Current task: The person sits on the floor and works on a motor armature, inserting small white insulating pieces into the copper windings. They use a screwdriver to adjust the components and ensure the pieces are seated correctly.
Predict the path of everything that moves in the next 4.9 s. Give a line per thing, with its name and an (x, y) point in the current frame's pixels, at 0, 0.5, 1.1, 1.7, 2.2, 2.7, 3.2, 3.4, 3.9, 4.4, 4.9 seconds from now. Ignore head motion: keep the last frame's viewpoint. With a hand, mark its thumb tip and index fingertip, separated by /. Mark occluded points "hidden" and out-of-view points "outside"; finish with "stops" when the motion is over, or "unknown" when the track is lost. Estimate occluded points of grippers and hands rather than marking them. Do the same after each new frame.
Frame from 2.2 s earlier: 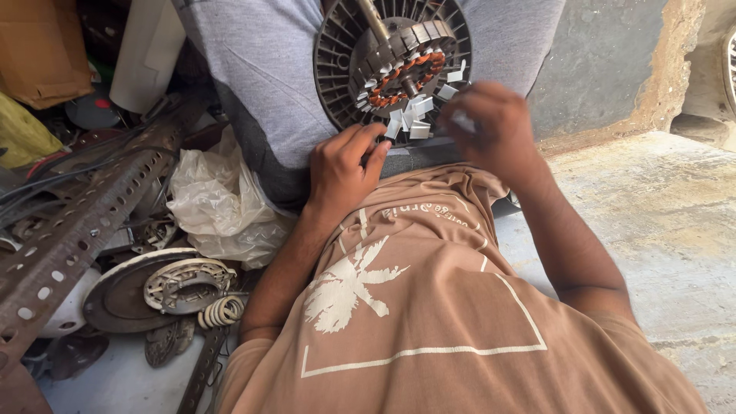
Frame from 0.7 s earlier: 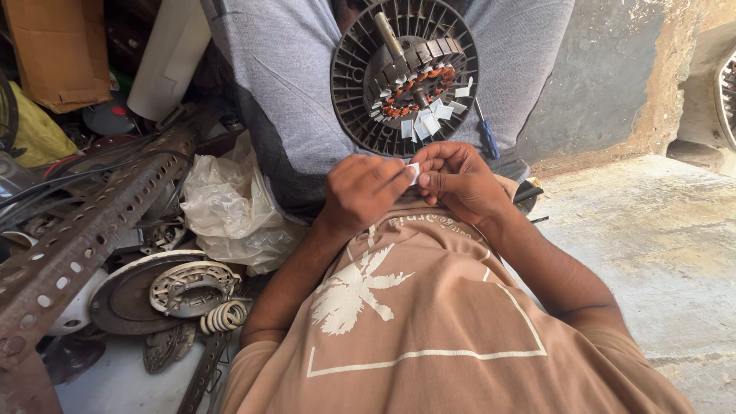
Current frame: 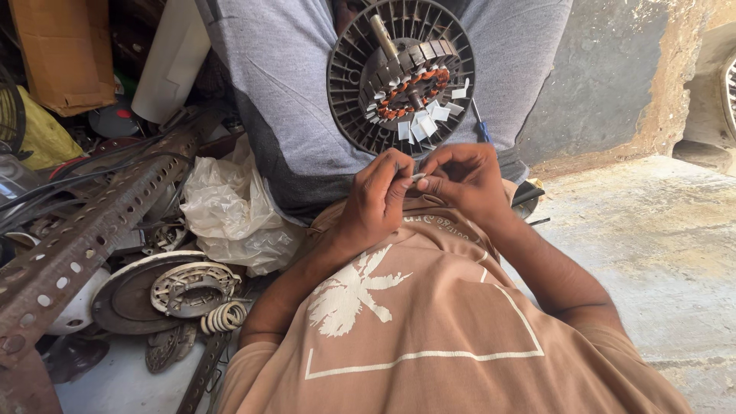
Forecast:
motor armature with copper windings: (408, 79) (408, 79) (408, 79) (408, 79) (408, 79) (408, 79) (403, 67) (405, 64) (404, 66) (405, 71) (401, 79)
small white insulating piece: (417, 177) (417, 176) (408, 178) (416, 178) (405, 168) (403, 147) (417, 67) (417, 62) (409, 61) (405, 59) (405, 50)
left hand: (412, 175)/(407, 173) (411, 183)/(409, 178) (403, 184)/(393, 181) (399, 175)/(394, 172) (400, 171)/(391, 172) (395, 145)/(389, 154) (374, 60)/(378, 32) (376, 62)/(383, 31) (397, 71)/(382, 19) (403, 72)/(379, 22) (396, 70)/(386, 55)
right hand: (419, 185)/(422, 175) (424, 183)/(430, 179) (413, 184)/(422, 185) (428, 174)/(427, 174) (417, 169)/(422, 175) (406, 157)/(408, 142) (410, 74)/(430, 68) (411, 65)/(429, 63) (411, 68)/(412, 52) (407, 59)/(409, 51) (409, 59)/(409, 56)

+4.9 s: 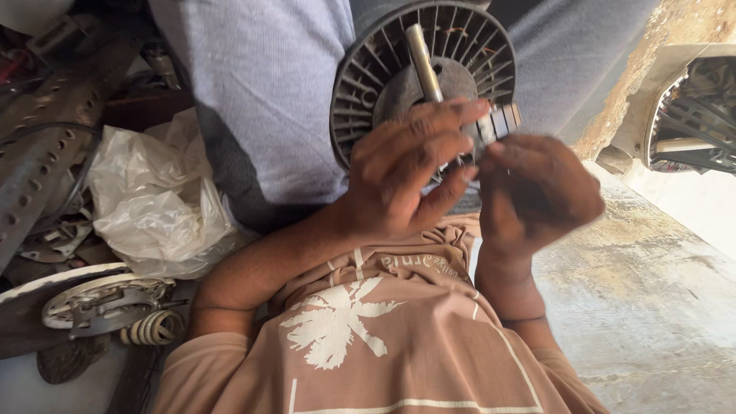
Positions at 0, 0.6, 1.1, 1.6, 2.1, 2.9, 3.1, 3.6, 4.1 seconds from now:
small white insulating piece: (486, 136) (467, 144) (464, 147) (461, 149) (461, 155) hidden hidden hidden hidden
left hand: (474, 169)/(466, 144) (444, 156)/(439, 144) (429, 163)/(427, 147) (438, 170)/(439, 139) (440, 166)/(435, 129) (447, 161)/(427, 117) (449, 166)/(431, 119) (454, 152)/(423, 88) (457, 151)/(430, 90)
right hand: (489, 150)/(492, 148) (462, 159)/(485, 147) (463, 163)/(501, 148) (443, 169)/(479, 138) (447, 161)/(481, 141) (473, 156)/(498, 133) (488, 159)/(506, 139) (493, 164)/(499, 157) (501, 230)/(490, 185)

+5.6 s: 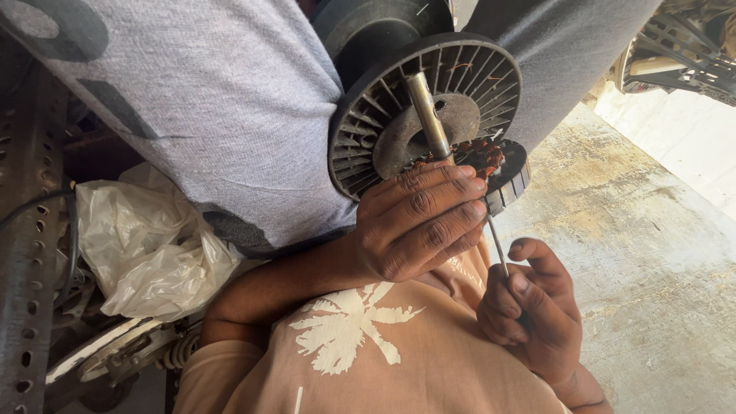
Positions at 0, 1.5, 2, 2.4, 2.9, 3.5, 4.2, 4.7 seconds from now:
motor armature with copper windings: (466, 182) (496, 201) (457, 191) (455, 192) (512, 270) (512, 274) (538, 294) (538, 294)
blue-handled screwdriver: (501, 258) hidden hidden hidden hidden hidden (558, 245) (558, 245)
small white insulating piece: hidden hidden hidden hidden hidden (482, 209) (480, 284) (480, 292)
left hand: (489, 227)/(483, 207) (496, 244)/(484, 202) (461, 234)/(463, 221) (449, 239)/(448, 220) (490, 255)/(466, 254) (502, 239)/(479, 219) (468, 275)/(470, 259) (484, 306)/(477, 305)
right hand: (522, 279)/(513, 253) (520, 169)/(526, 150) (508, 243)/(521, 216) (500, 243)/(512, 202) (494, 192)/(512, 183) (492, 200)/(500, 202) (491, 298)/(497, 314) (475, 282)/(482, 275)

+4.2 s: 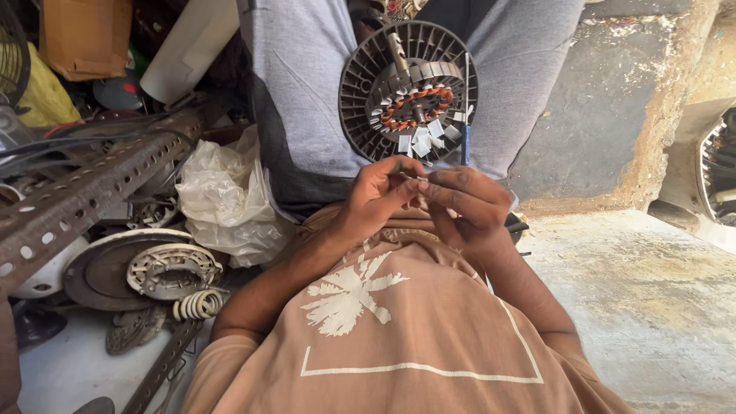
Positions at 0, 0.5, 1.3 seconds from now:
small white insulating piece: (422, 181) (426, 198) (414, 185)
left hand: (416, 183)/(422, 177) (423, 196)/(416, 192) (407, 186)/(404, 180)

